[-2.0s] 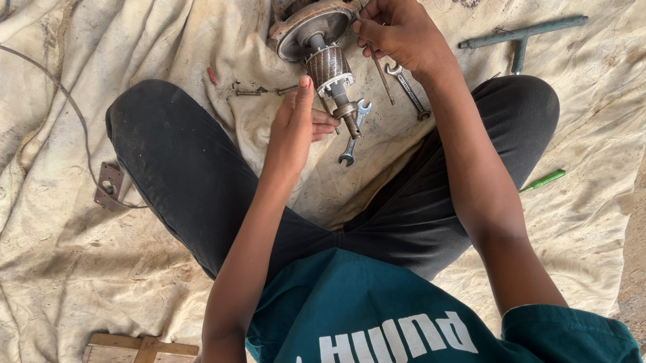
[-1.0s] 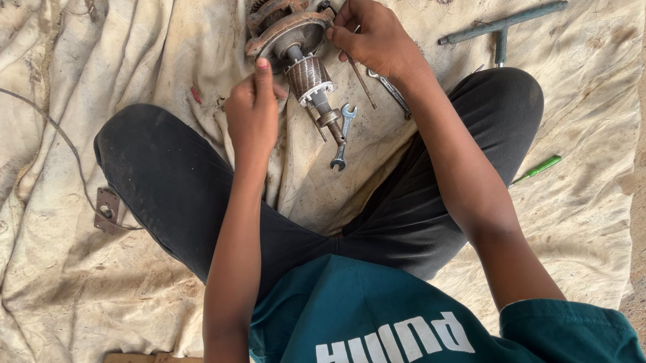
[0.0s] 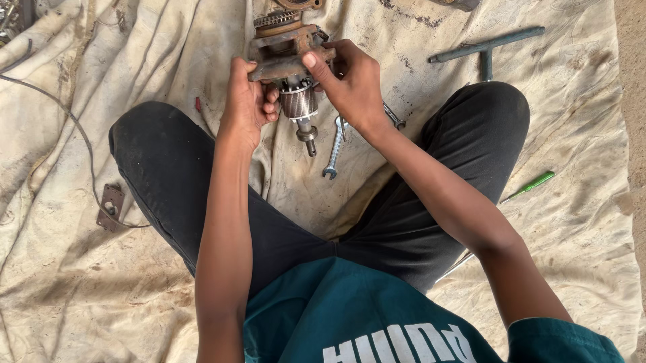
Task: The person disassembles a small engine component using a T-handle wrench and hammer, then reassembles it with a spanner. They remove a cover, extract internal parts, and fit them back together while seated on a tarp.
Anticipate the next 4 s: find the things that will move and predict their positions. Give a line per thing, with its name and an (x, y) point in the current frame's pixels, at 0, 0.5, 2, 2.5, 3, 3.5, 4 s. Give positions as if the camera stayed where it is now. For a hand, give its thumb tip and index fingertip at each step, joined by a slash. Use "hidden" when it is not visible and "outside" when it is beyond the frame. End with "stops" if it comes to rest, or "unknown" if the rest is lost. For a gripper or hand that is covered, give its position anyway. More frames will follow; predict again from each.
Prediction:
rusty motor rotor assembly with impeller: (291, 73) (317, 112) (325, 101) (287, 97) (283, 95) (247, 84) (236, 82)
dull steel open-ended spanner: (391, 115) (391, 115) (391, 115) (391, 115) (391, 115) (357, 82) (352, 64)
left hand: (248, 58)/(266, 80) (279, 103)/(291, 122) (314, 104)/(324, 68) (250, 81)/(281, 54) (244, 79)/(269, 48) (199, 60)/(223, 53) (190, 61)/(217, 54)
right hand: (310, 58)/(321, 65) (362, 60)/(356, 77) (346, 44)/(335, 59) (289, 118)/(298, 91) (278, 110)/(278, 97) (368, 89)/(381, 69) (362, 45)/(369, 40)

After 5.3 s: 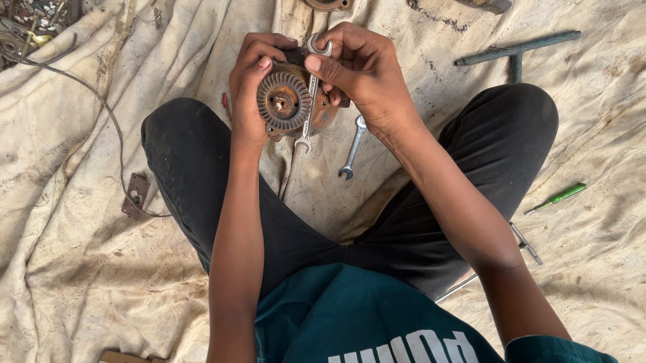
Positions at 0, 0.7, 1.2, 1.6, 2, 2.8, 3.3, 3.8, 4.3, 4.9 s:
rusty motor rotor assembly with impeller: (293, 98) (293, 96) (299, 98) (299, 88) (288, 85) (288, 79) (281, 83) stops
dull steel open-ended spanner: (311, 95) (317, 95) (313, 77) (315, 71) (300, 69) (302, 76) (297, 82) (295, 87) (289, 92) (402, 97)
left hand: (264, 64)/(284, 73) (248, 67)/(280, 27) (264, 66)/(295, 48) (257, 59)/(281, 39) (247, 61)/(283, 26) (242, 59)/(263, 24) (226, 60)/(255, 28) (225, 63)/(258, 32) (216, 63)/(252, 36) (227, 62)/(265, 44)
right hand: (308, 61)/(313, 57) (301, 60)/(307, 49) (308, 160)/(311, 67) (305, 137)/(333, 66) (293, 127)/(319, 76) (316, 110)/(322, 115) (310, 111)/(317, 126) (296, 118)/(298, 144) (295, 117)/(297, 147) (365, 139)/(389, 159)

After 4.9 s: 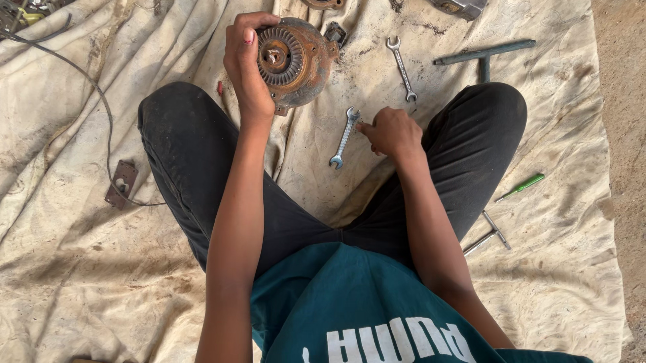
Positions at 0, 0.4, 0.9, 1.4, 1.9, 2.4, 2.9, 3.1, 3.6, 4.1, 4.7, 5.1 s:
rusty motor rotor assembly with impeller: (289, 61) (288, 62) (289, 63) (296, 66) (301, 68) (307, 67) (313, 70) (314, 77) (307, 80) (298, 87) (300, 82) (297, 88)
shiny chrome open-ended spanner: (344, 138) (342, 137) (344, 125) (357, 108) (347, 111) (347, 119) (347, 124) stops
left hand: (246, 35)/(276, 25) (246, 33)/(275, 24) (262, 36)/(285, 24) (253, 32)/(296, 30) (250, 37)/(292, 33) (257, 44)/(305, 37) (253, 42)/(302, 36) (250, 45)/(294, 18) (239, 47)/(282, 20) (239, 53)/(288, 21) (247, 49)/(297, 24) (242, 49)/(299, 35)
right hand: (356, 126)/(379, 146) (339, 136)/(354, 132) (339, 124)/(352, 122) (351, 110)/(368, 107) (353, 91)/(367, 87) (288, 106)/(325, 36) (298, 118)/(323, 34) (300, 106)/(320, 41) (310, 112)/(319, 28) (315, 113)/(297, 53) (291, 109)/(323, 52) (312, 102)/(303, 55)

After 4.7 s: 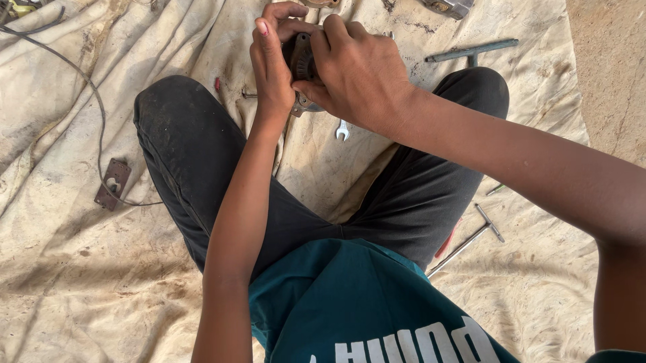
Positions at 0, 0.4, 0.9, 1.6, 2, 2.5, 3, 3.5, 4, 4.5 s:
rusty motor rotor assembly with impeller: (306, 67) (302, 73) (305, 69) (312, 73) (312, 71) (339, 46) (343, 38) (344, 44) (357, 41) (205, 1)
left hand: (255, 29)/(301, 10) (250, 30)/(303, 21) (249, 31)/(304, 21) (254, 33)/(309, 24) (260, 30)/(306, 22) (329, 81)/(318, 31) (351, 52)/(336, 17) (350, 54)/(339, 30) (362, 61)/(344, 21) (255, 16)/outside
right hand: (296, 94)/(328, 36) (316, 88)/(309, 38) (312, 111)/(304, 39) (354, 60)/(315, 70) (316, 107)/(308, 38) (339, 53)/outside outside (338, 5)/(378, 2) outside outside

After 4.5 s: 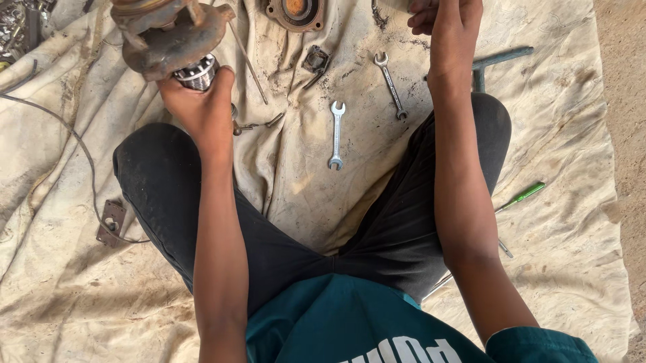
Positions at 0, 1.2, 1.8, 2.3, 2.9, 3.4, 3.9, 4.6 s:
rusty motor rotor assembly with impeller: (177, 42) (133, 42) stops
left hand: (225, 67)/(188, 47) (234, 85)/(217, 66) (227, 85)/(220, 57) (200, 72)/(203, 52) (245, 65)/(236, 52) unknown
right hand: outside/(420, 6) outside/(395, 15) outside/(387, 15) (390, 1)/(378, 20) (381, 13)/(371, 34) outside unknown

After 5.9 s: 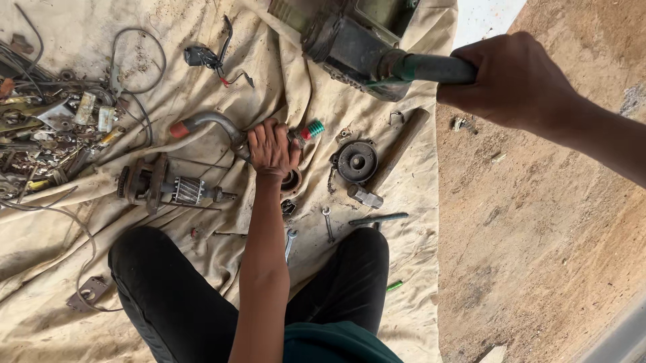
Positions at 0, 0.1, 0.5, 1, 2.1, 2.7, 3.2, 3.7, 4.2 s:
green pump motor with bent pipe: (353, 40) (357, 96) (346, 173) (349, 229) (333, 267) (330, 264) (331, 287) (308, 296) (278, 255)
right hand: (444, 94)/(459, 94) (398, 162)/(411, 161) (392, 246)/(403, 242) (388, 354)/(402, 340) (334, 336)/(339, 347) (315, 336)/(317, 348) (322, 341)/(324, 351) (287, 357)/(287, 352) (386, 279)/(384, 256)

